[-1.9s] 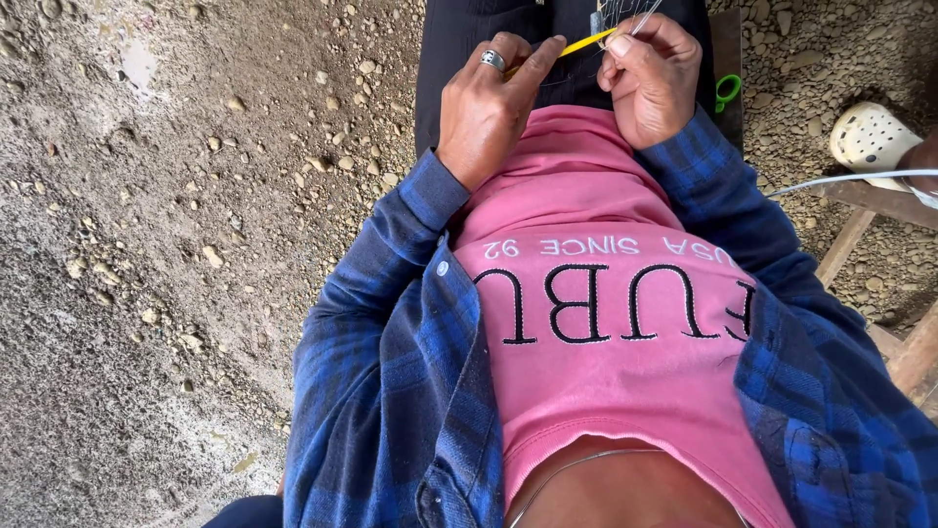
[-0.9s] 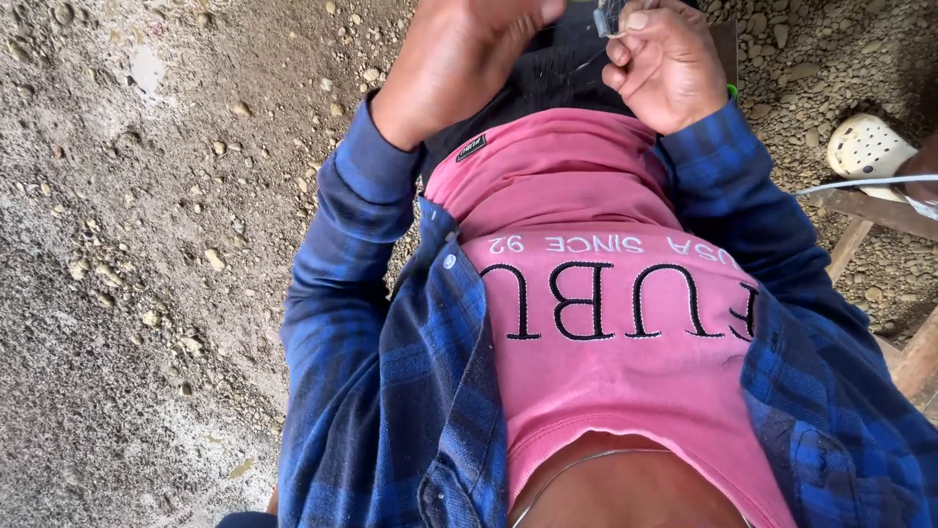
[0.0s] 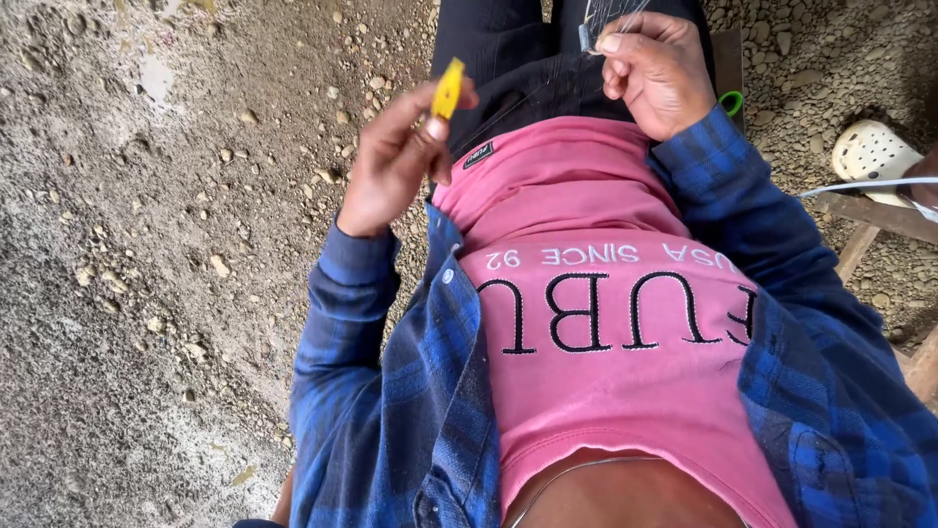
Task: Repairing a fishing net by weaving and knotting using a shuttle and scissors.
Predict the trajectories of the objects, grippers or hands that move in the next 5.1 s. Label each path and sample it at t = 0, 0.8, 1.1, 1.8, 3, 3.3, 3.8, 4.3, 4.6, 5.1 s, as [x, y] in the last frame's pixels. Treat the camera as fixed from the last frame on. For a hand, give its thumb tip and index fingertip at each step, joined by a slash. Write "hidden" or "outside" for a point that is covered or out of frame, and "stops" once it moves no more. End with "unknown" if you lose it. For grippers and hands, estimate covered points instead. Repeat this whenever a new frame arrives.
yellow netting shuttle: [446, 97] [440, 183] [526, 70] [591, 36] [563, 15] [536, 31] [523, 69] [598, 143] [542, 135] [446, 100]
clear fishing net with gray sinker: [604, 21] [584, 19] [607, 28] [621, 12] [619, 27] [616, 26] [610, 33] [604, 33] [597, 37] [589, 24]
left hand: [443, 120]/[464, 88] [426, 189]/[453, 179] [503, 88]/[523, 55] [548, 69]/[589, 24] [513, 23]/[540, 17] [563, 42]/[581, 22] [536, 68]/[560, 50] [614, 158]/[641, 140] [542, 154]/[562, 139] [437, 115]/[441, 70]
right hand: [604, 42]/[603, 44] [580, 34]/[587, 46] [606, 44]/[607, 46] [624, 33]/[632, 33] [640, 37]/[659, 42] [628, 37]/[644, 45] [612, 47]/[620, 48] [604, 49]/[608, 53] [594, 60]/[599, 61] [586, 37]/[589, 43]

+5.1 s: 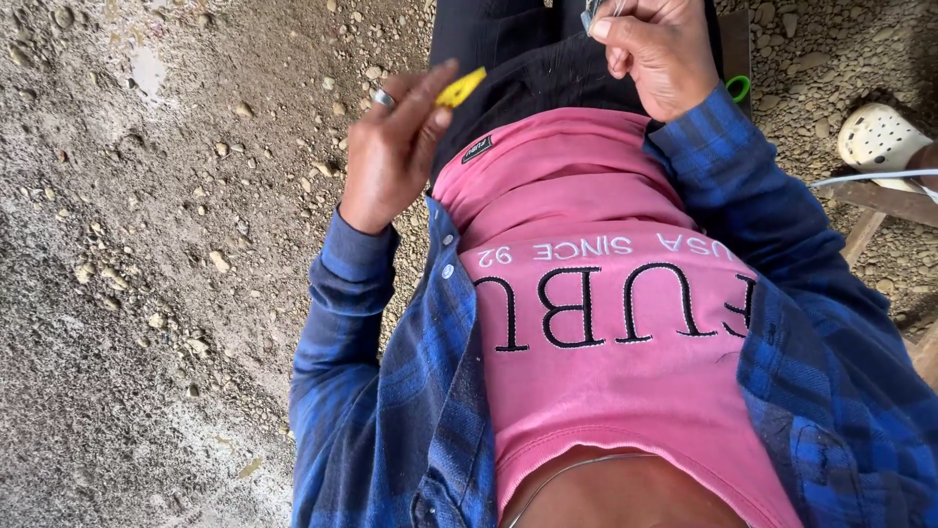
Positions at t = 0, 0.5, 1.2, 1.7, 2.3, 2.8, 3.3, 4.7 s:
yellow netting shuttle: [451, 95] [462, 185] [464, 197] [468, 207] [519, 46] [591, 29] [608, 41] outside
clear fishing net with gray sinker: [598, 12] [551, 9] [574, 13] [567, 18] [604, 15] [628, 9] [615, 8] hidden
left hand: [442, 111]/[446, 64] [438, 189]/[473, 171] [449, 203]/[476, 183] [455, 208]/[486, 194] [505, 69]/[517, 23] [589, 42]/outside [594, 73]/[612, 21] outside
right hand: [594, 26]/[598, 32] [542, 25]/[550, 33] [579, 23]/[569, 24] [564, 23]/[573, 36] [617, 5]/[606, 22] [630, 1]/[627, 11] [627, 9]/[620, 17] [656, 6]/[655, 27]

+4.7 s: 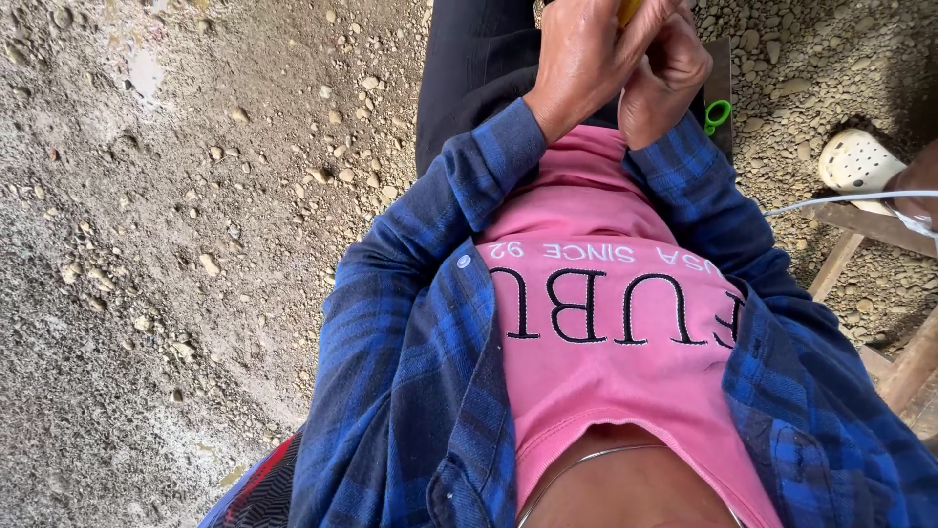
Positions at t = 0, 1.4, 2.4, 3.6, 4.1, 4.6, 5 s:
yellow netting shuttle: [627, 12] [692, 225] [718, 249] [673, 33] [670, 30] [666, 27] [623, 21]
clear fishing net with gray sinker: hidden [677, 23] [667, 40] [707, 27] [692, 26] [677, 24] [665, 24]
left hand: outside/[621, 19] [678, 201]/[693, 192] [693, 227]/[691, 226] [631, 53]/[676, 20] outside/[652, 31] [647, 25]/[641, 26] [680, 107]/[664, 108]
right hand: [633, 31]/[633, 51] [695, 25]/[717, 27] [678, 57]/[689, 53] [712, 29]/[726, 38] [679, 22]/[683, 38] [679, 30]/[691, 22] [665, 29]/[687, 48]

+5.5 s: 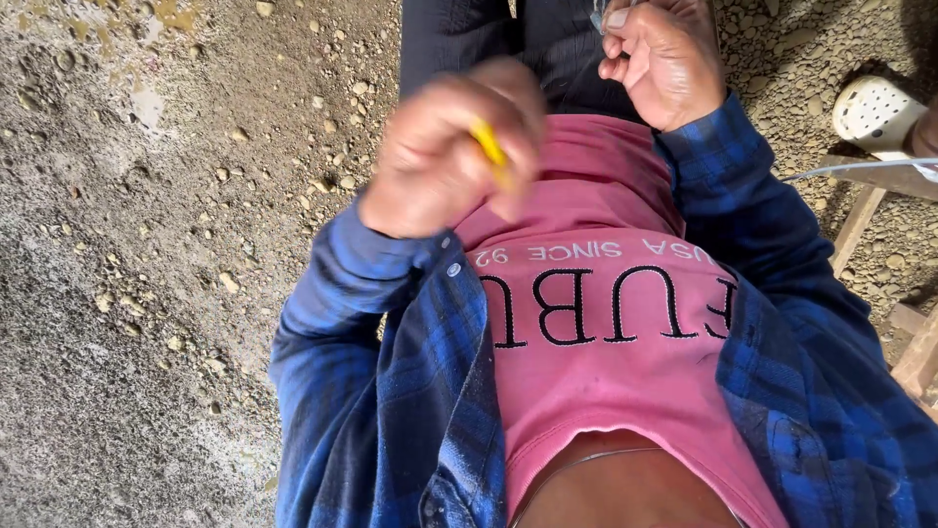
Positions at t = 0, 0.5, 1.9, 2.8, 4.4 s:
yellow netting shuttle: [491, 151] [402, 186] outside [519, 24] hidden
clear fishing net with gray sinker: [605, 12] [518, 12] outside [553, 24] [530, 55]
left hand: [484, 165]/[525, 153] [418, 176]/[439, 152] outside [493, 13]/outside [408, 214]/[463, 201]
right hand: [611, 25]/[633, 25] [517, 20]/[524, 30] [549, 13]/[540, 26] [564, 46]/[564, 52] [532, 53]/[537, 71]

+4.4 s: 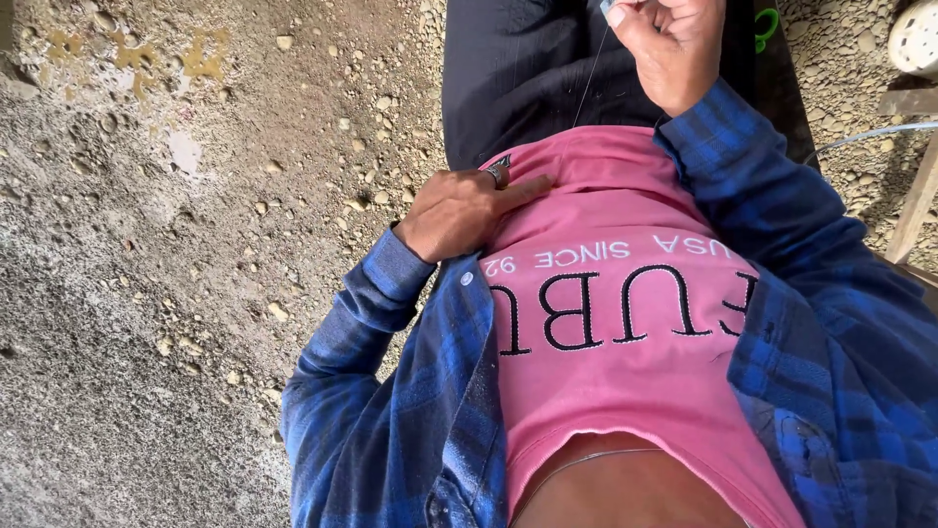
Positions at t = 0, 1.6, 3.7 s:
yellow netting shuttle: hidden [635, 5] [518, 57]
clear fishing net with gray sinker: [610, 6] [627, 18] hidden
left hand: [489, 197]/[548, 174] [578, 5]/outside [468, 82]/[509, 37]
right hand: [612, 4]/[620, 21] [664, 6]/[643, 30] unknown

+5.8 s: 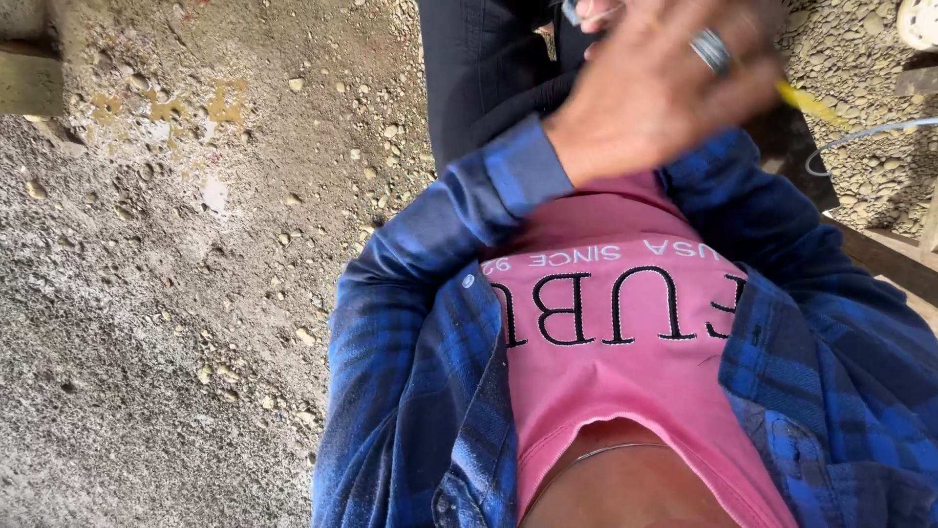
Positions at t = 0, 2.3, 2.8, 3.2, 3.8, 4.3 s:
yellow netting shuttle: [799, 98] [898, 275] [894, 203] [908, 286] [582, 22] [588, 25]
clear fishing net with gray sinker: [575, 10] hidden hidden hidden [624, 11] [618, 17]
left hand: [762, 74]/[772, 62] [870, 278]/[920, 277] [854, 219]/[927, 175] [879, 289]/outside [542, 49]/[565, 12] [545, 65]/[581, 16]
right hand: outside [637, 7]/outside outside/[667, 3] unknown

